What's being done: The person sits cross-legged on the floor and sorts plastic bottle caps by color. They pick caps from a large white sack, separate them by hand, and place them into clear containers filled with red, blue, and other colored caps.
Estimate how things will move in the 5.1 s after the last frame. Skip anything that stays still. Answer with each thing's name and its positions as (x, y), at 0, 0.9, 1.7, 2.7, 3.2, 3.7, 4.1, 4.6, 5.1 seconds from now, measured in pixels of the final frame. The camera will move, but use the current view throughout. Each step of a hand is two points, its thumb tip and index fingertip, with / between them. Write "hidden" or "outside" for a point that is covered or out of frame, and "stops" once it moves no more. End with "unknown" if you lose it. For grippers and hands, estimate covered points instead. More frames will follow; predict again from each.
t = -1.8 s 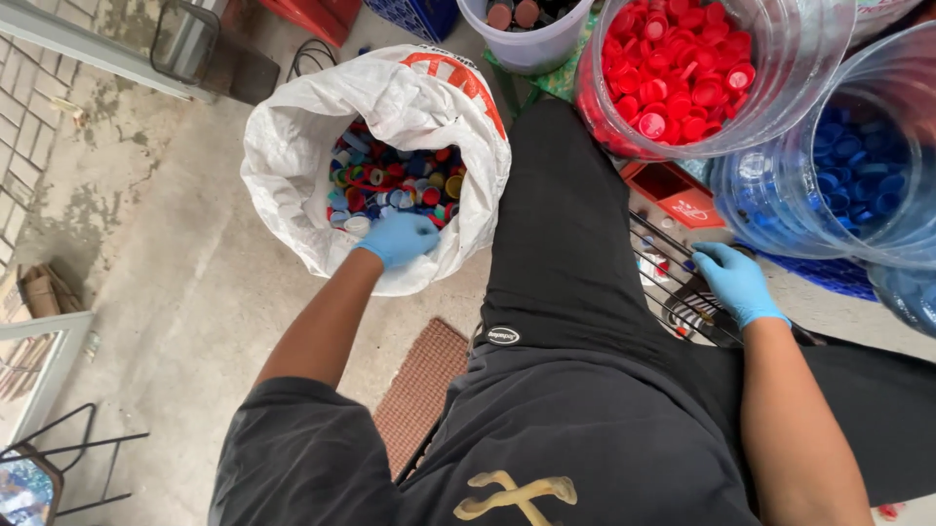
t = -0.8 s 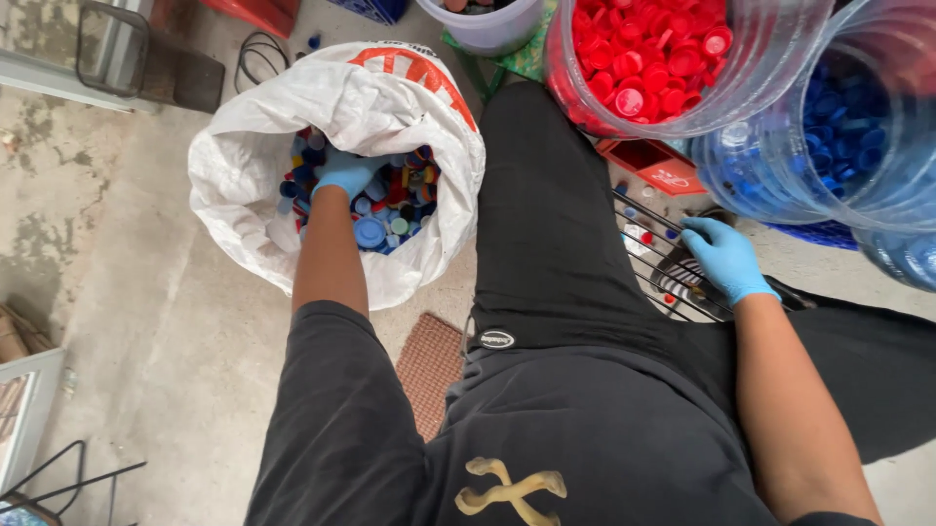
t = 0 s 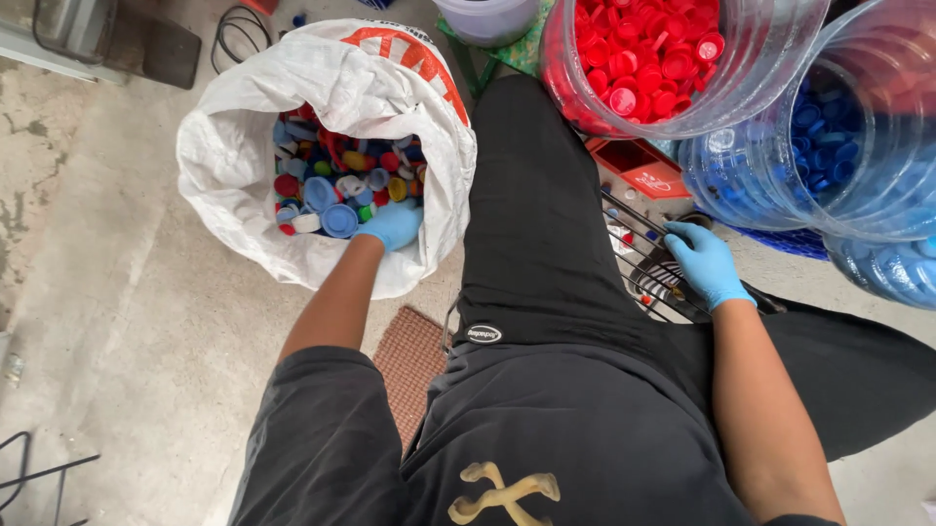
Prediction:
handful of mixed bottle caps: hidden hidden hidden hidden hidden (348, 168) (323, 160) (306, 152) (304, 163)
left hand: (414, 221)/(415, 218) (394, 147)/(384, 160) (382, 144)/(364, 149) (360, 206)/(357, 211) (404, 201)/(363, 165) (353, 187)/(357, 176) (339, 166)/(332, 156) (326, 151)/(313, 126) (326, 159)/(323, 152)

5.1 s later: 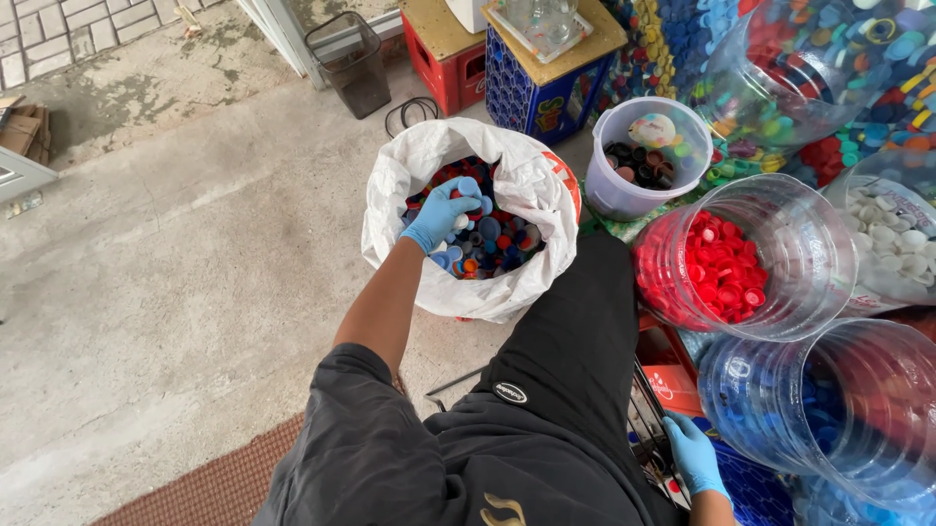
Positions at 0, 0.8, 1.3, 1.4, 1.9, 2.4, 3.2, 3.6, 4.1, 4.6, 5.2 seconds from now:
left hand: (480, 201)/(482, 196) (482, 197)/(481, 191) (478, 192)/(478, 182) (478, 190)/(478, 183) (483, 193)/(483, 186) (485, 204)/(486, 192) (504, 279)/(485, 244) (500, 282)/(488, 250) (502, 288)/(492, 257) (484, 282)/(477, 257) (487, 267)/(479, 252)

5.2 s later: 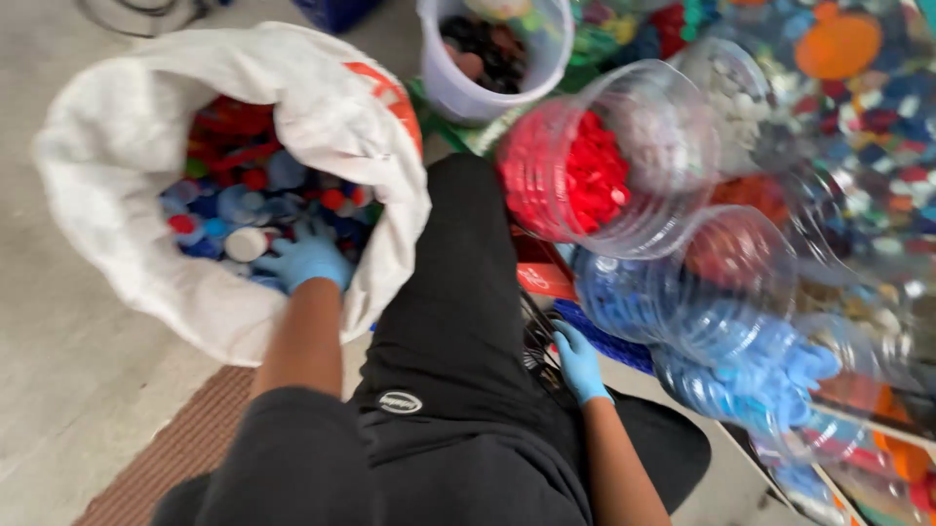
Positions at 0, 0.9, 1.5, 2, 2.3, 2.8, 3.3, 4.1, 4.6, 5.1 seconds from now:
red bottle cap: hidden (287, 208) (259, 202) (240, 197) (243, 201) (236, 205) (242, 203) (209, 193) (189, 180) (217, 174)
left hand: (334, 245)/(315, 223) (319, 222)/(306, 215) (306, 199)/(289, 211) (291, 192)/(270, 205) (291, 200)/(271, 205) (274, 206)/(272, 199) (273, 203)/(275, 194) (244, 179)/(246, 188) (221, 160)/(229, 182) (245, 157)/(244, 174)
right hand: (558, 333)/(556, 322) (558, 343)/(558, 332) (563, 347)/(560, 335) stops

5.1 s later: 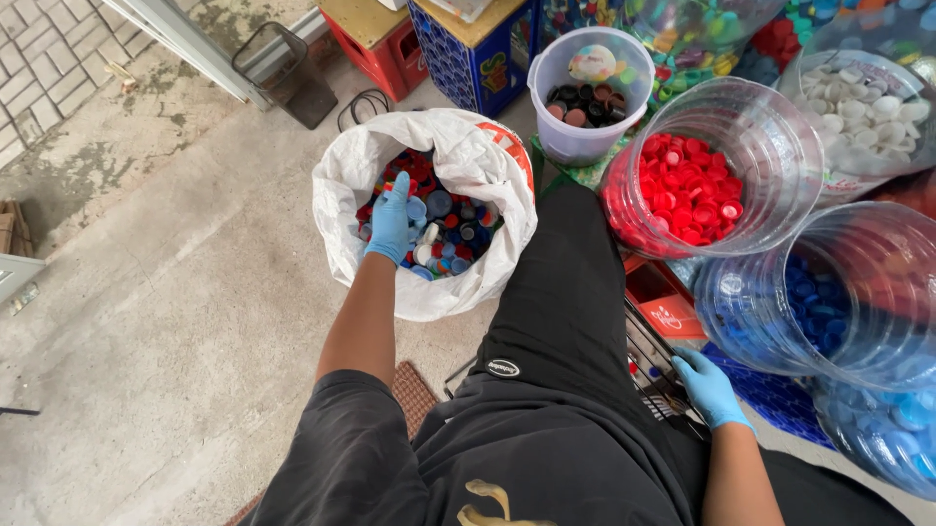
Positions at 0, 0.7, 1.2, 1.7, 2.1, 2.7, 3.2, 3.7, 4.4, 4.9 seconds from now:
yellow bottle cap: hidden (394, 191) (435, 158) (691, 126) (736, 164) (805, 285) (825, 321) outside hidden hidden
red bottle cap: (389, 187) (393, 194) (433, 161) (685, 127) (731, 161) (784, 280) (815, 297) (802, 302) (801, 305) (812, 278)
pale blue bottle cap: hidden hidden (428, 167) (675, 128) (720, 161) (772, 277) (802, 292) (790, 298) (787, 301) (796, 276)
left hand: (405, 174)/(405, 190) (407, 178)/(416, 193) (463, 154)/(458, 163) (712, 148)/(711, 134) (743, 190)/(754, 171) (791, 309)/(772, 302) (843, 331)/(825, 328) (828, 326)/(799, 328) (814, 331)/(790, 327) (828, 307)/(793, 299)
right hand: (672, 360)/(675, 352) (672, 359)/(675, 347) (667, 354)/(670, 339) (671, 358)/(672, 343) (681, 344)/(676, 322) (794, 290)/(830, 264) (816, 316)/(833, 320) outside unknown

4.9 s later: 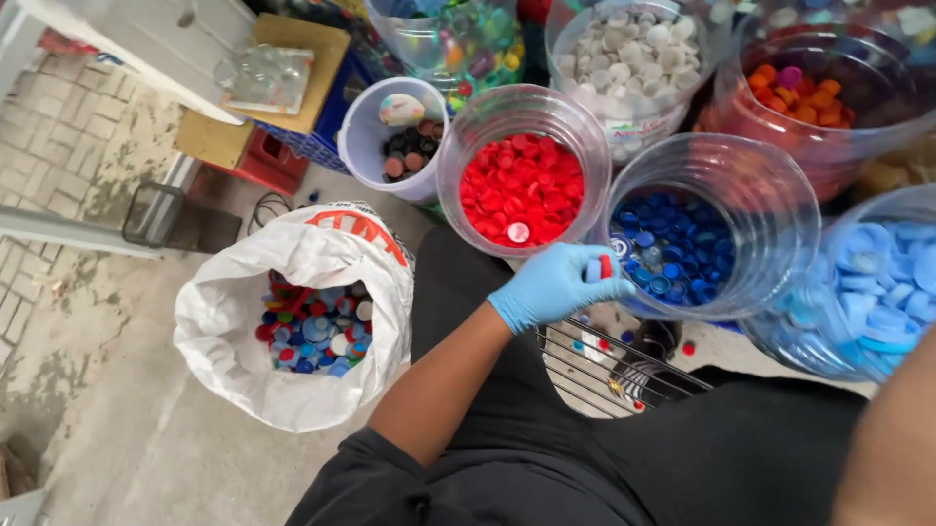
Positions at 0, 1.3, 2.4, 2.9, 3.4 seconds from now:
pale blue bottle cap: (592, 270) (579, 271) (678, 271) (675, 275) (685, 280)
left hand: (629, 289)/(601, 292) (589, 293)/(575, 270) (673, 279)/(681, 255) (670, 285)/(690, 255) (672, 291)/(687, 260)
right hand: (850, 137)/(853, 118) (586, 273)/(580, 249) (672, 278)/(653, 259) (669, 288)/(665, 254) (680, 289)/(668, 260)

